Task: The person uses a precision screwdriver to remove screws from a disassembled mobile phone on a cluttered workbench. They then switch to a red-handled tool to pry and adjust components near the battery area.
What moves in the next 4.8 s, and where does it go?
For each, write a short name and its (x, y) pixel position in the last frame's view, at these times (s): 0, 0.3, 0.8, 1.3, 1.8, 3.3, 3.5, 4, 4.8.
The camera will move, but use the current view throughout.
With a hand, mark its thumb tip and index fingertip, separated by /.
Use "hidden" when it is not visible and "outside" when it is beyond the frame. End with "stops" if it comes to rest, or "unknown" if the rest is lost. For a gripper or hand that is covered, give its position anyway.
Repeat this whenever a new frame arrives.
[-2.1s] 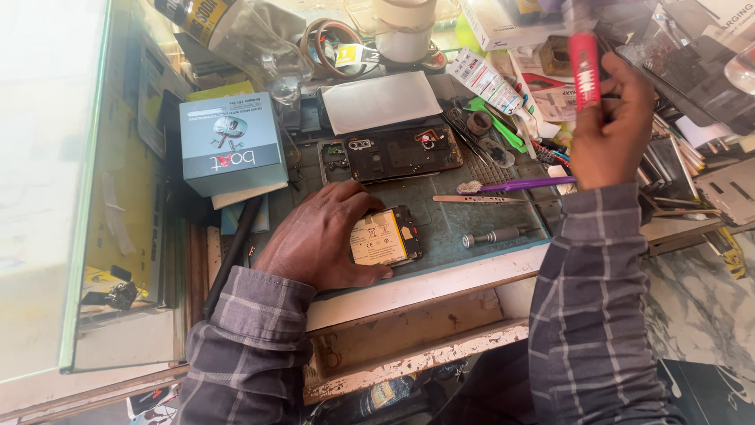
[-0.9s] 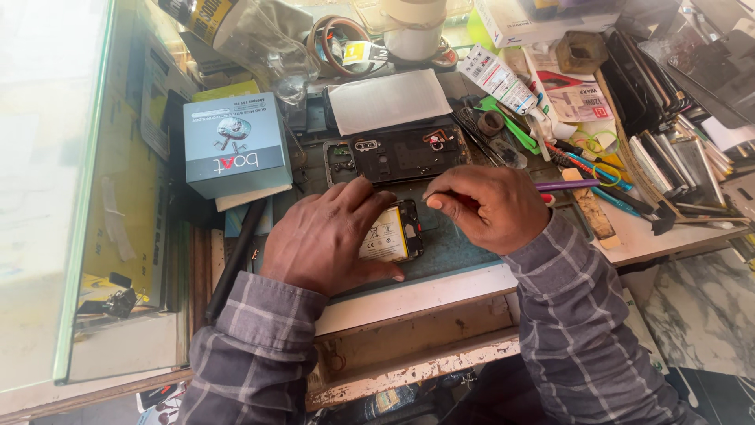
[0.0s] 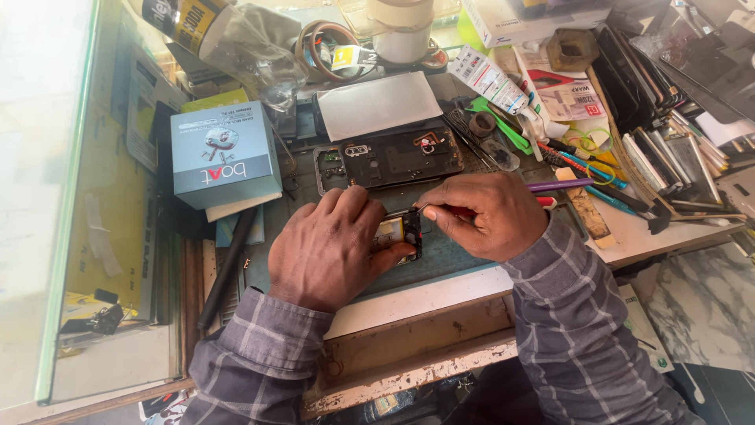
red utility knife: (470, 213) (470, 213) (461, 212) (464, 217) (464, 214) (456, 226) (458, 228) (453, 225) (442, 228)
right hand: (429, 214)/(423, 204) (426, 220)/(421, 204) (420, 229)/(421, 203) (423, 231)/(415, 210) (425, 227)/(422, 214) (431, 235)/(416, 230) (437, 236)/(415, 232) (432, 232)/(404, 223) (409, 237)/(412, 224)

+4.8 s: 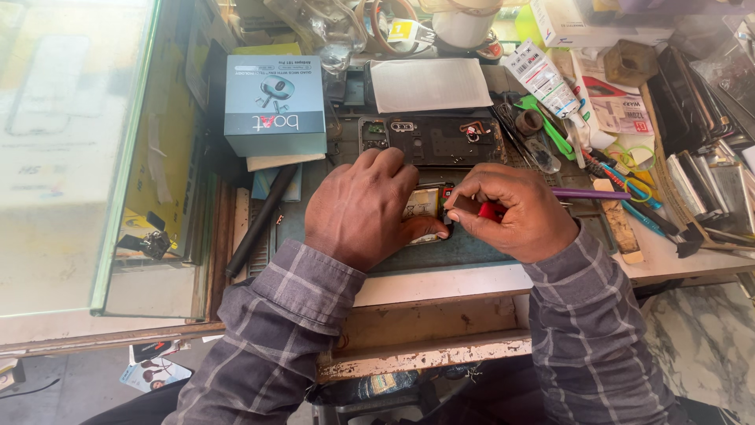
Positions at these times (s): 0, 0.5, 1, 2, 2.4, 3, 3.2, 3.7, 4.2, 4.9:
red utility knife: (487, 211) (488, 213) (486, 207) (512, 120) (469, 111) (486, 112) (489, 111) (544, 93) (561, 119) (609, 179)
small black phone speaker cover: (447, 209) (446, 209) (447, 215) (463, 144) (429, 137) (424, 142) stops
left hand: (441, 234)/(408, 186) (442, 236)/(408, 184) (442, 217)/(400, 193) (424, 194)/(397, 200) (421, 193)/(396, 194) (423, 189)/(398, 193) (423, 189)/(398, 195) (423, 193)/(395, 196) (430, 197)/(400, 194) (429, 175)/(408, 167)
right hand: (452, 215)/(457, 203) (451, 222)/(458, 208) (454, 214)/(459, 204) (475, 125)/(478, 130) (439, 116)/(442, 117) (446, 122)/(444, 119) (445, 124)/(442, 116) (501, 100)/(505, 85) (551, 132)/(536, 113) (454, 172)/(469, 194)

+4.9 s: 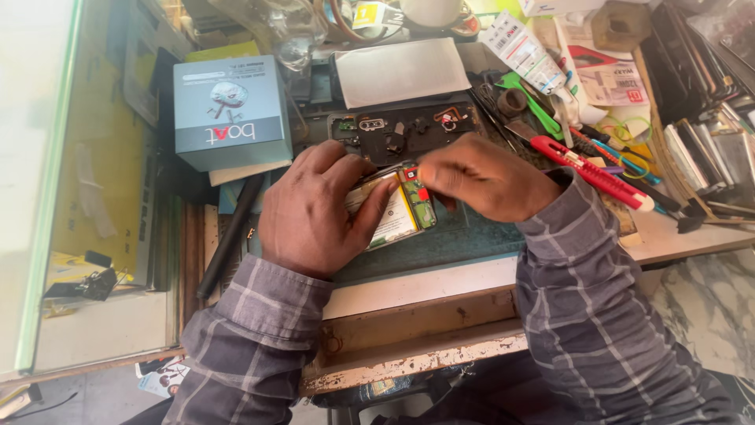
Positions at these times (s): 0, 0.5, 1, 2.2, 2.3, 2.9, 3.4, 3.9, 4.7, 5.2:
opened phone with yellow-edged battery: (385, 211) (383, 215) (384, 218) (372, 242) stops
metal tweezers: (477, 194) (477, 194) (477, 194) (477, 194) (477, 194) (477, 194) (477, 194) (484, 192) (446, 180) (448, 189)
left hand: (390, 183)/(369, 176) (388, 183)/(364, 183) (382, 179)/(364, 190) (417, 285)/(362, 188) (422, 298)/(366, 189) (410, 289)/(370, 195) (405, 279)/(365, 201) (408, 280)/(366, 204) stops
right hand: (421, 176)/(442, 196) (422, 192)/(430, 203) (414, 182)/(437, 195) (416, 216)/(431, 220) (416, 216)/(432, 222) (457, 150)/(457, 165) (533, 180)/(523, 168) (522, 197)/(515, 186) (447, 190)/(452, 177) (441, 209)/(449, 193)

